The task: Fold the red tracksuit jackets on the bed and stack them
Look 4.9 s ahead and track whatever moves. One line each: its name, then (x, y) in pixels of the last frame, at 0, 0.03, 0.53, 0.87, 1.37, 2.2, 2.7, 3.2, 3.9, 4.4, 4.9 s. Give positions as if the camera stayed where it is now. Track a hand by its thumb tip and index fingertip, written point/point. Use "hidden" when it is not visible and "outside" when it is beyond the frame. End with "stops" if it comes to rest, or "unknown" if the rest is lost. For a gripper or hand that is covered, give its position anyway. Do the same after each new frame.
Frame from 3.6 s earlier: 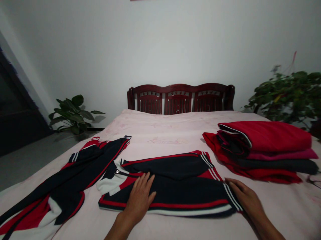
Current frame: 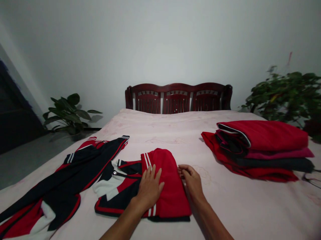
red, navy and white tracksuit jacket: (149, 185) (149, 185) (149, 185) (149, 185) (149, 185) (149, 185) (146, 184) (167, 181) (154, 186) (152, 186) (155, 185)
right hand: (181, 171)/(178, 168) (183, 171)/(179, 167) (181, 177)/(177, 171) (181, 177)/(178, 171) (182, 177)/(177, 171) (182, 178)/(177, 171) (171, 173)/(166, 163) (179, 161)/(178, 151) (152, 164)/(153, 155) (164, 156)/(164, 157) (167, 154)/(167, 158)

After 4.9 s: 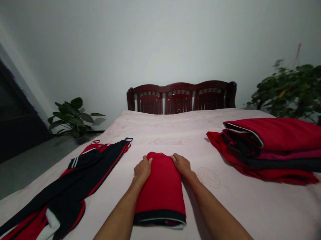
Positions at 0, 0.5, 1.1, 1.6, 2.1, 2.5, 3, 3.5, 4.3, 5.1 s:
left hand: (151, 158)/(146, 156) (165, 164)/(160, 155) (151, 181)/(150, 169) (144, 179)/(145, 170) stops
right hand: (172, 156)/(173, 160) (179, 167)/(177, 162) (185, 183)/(181, 174) stops

